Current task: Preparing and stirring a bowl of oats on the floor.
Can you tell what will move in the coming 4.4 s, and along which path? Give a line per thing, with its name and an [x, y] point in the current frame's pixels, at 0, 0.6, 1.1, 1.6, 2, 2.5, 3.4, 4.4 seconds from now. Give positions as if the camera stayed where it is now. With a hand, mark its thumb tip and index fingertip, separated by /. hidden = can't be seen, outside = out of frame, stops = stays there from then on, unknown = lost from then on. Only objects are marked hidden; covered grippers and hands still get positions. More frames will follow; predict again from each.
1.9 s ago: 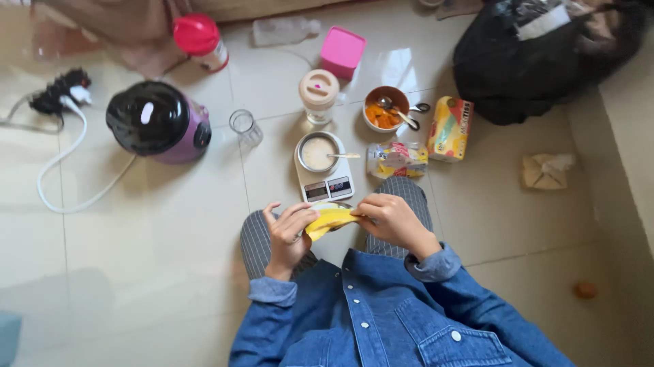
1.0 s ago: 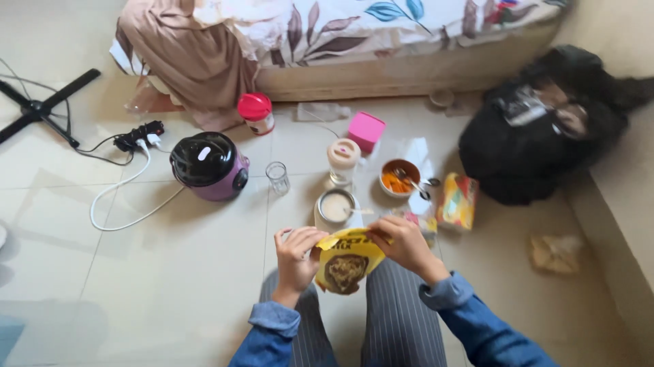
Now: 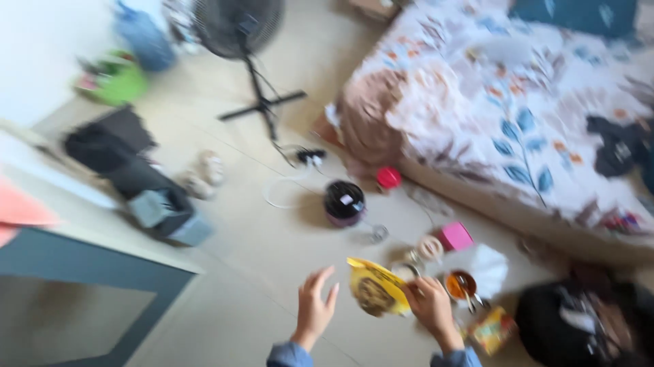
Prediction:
yellow snack pouch: [377, 288] [337, 274] [164, 346] outside outside outside [123, 341] outside
left hand: [335, 285]/[331, 268] outside outside outside outside outside outside outside
right hand: [405, 288]/[407, 286] [351, 265]/[356, 261] [190, 316]/[199, 309] outside/[130, 356] outside outside [141, 342]/[145, 340] outside

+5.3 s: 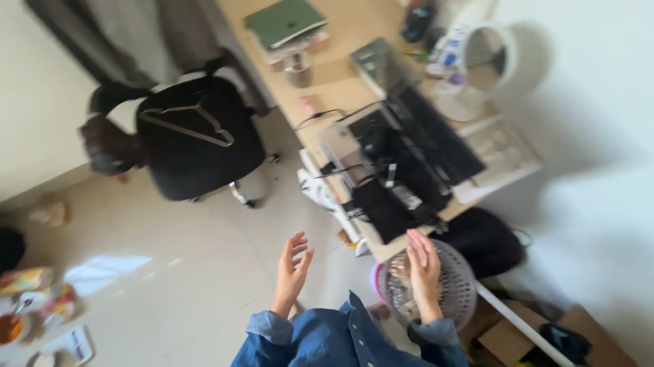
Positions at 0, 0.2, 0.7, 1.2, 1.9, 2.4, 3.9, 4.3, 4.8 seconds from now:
steel mug: [298, 72] [298, 72] [298, 72] [298, 72] [294, 155] [205, 323] [123, 349] [157, 342] [155, 348]
steel mug lid: [296, 61] [296, 61] [296, 61] [296, 61] [296, 142] [179, 330] [89, 354] [130, 348] [127, 356]
left hand: [311, 252]/[304, 235] [309, 222]/[300, 206] [266, 194]/[257, 183] [287, 157]/[277, 145] [263, 177]/[240, 167] [203, 350]/[196, 356] [128, 358]/[131, 361] [163, 351]/[160, 356] [164, 357]/[166, 359]
right hand: [412, 248]/[414, 234] [402, 212]/[405, 197] [394, 165]/[396, 151] [414, 96]/[441, 67] [301, 156]/[286, 120] [213, 347]/[148, 343] [111, 344]/[100, 339] [145, 343]/[136, 339] [146, 350]/[137, 345]

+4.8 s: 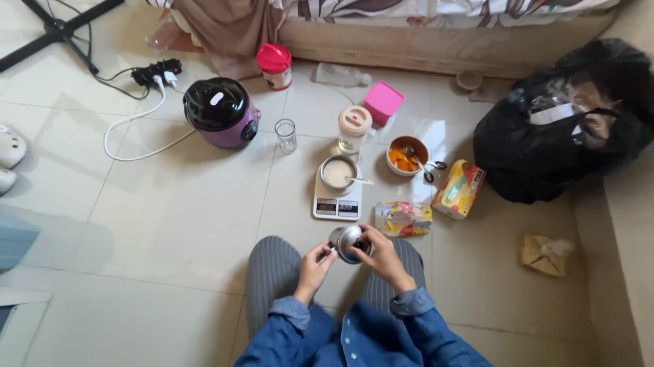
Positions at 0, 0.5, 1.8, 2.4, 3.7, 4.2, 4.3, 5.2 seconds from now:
steel mug: [348, 245] [347, 228] [329, 217] [330, 216] [325, 188] [326, 187] [324, 188] [318, 210]
steel mug lid: [355, 243] [349, 223] [410, 220] [400, 230] [391, 226] stops
water pitcher with beige lid: [354, 127] [354, 127] [354, 127] [354, 127] [341, 155] [346, 151] [346, 150] [373, 170]
left hand: [334, 252]/[331, 252] [334, 236]/[331, 233] [313, 228]/[312, 232] [314, 228]/[314, 232] [310, 198]/[307, 203] [311, 196]/[308, 202] [309, 197]/[307, 203] [296, 218]/[294, 224]
right hand: [351, 250]/[362, 240] [350, 229]/[357, 221] [409, 227]/[408, 223] [403, 235]/[400, 234] [357, 166]/[366, 177] [365, 160]/[367, 170] [365, 156]/[366, 167] [431, 144]/[420, 145]

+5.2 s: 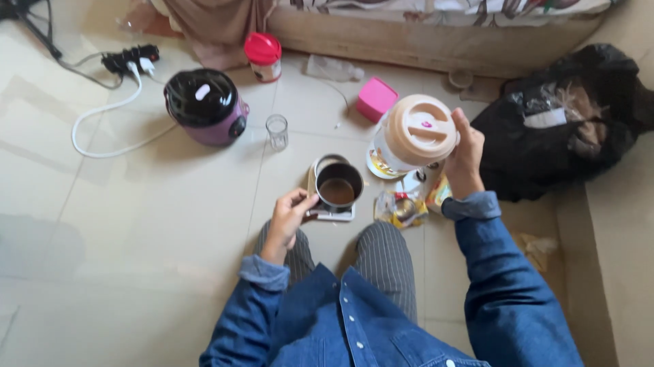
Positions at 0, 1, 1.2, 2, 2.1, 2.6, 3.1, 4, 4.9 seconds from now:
steel mug: [338, 186] [370, 206] [368, 221] [376, 231] [377, 231] [377, 232] [377, 233] [379, 234] [387, 242]
water pitcher with beige lid: [414, 136] [442, 182] [435, 201] [433, 211] [434, 211] [432, 212] [432, 214] [437, 224] [454, 238]
left hand: [315, 195]/[313, 201] [340, 206]/[340, 210] [338, 222]/[338, 226] [344, 232]/[344, 235] [345, 232]/[344, 235] [346, 233]/[345, 237] [346, 233]/[346, 236] [347, 236]/[348, 239] [354, 242]/[356, 243]
right hand: [461, 113]/[447, 115] [478, 137]/[470, 146] [468, 157]/[461, 164] [478, 167]/[484, 184] [479, 166]/[488, 186] [478, 167]/[485, 185] [476, 168]/[484, 188] [484, 176]/[498, 204] [510, 198]/[521, 231]

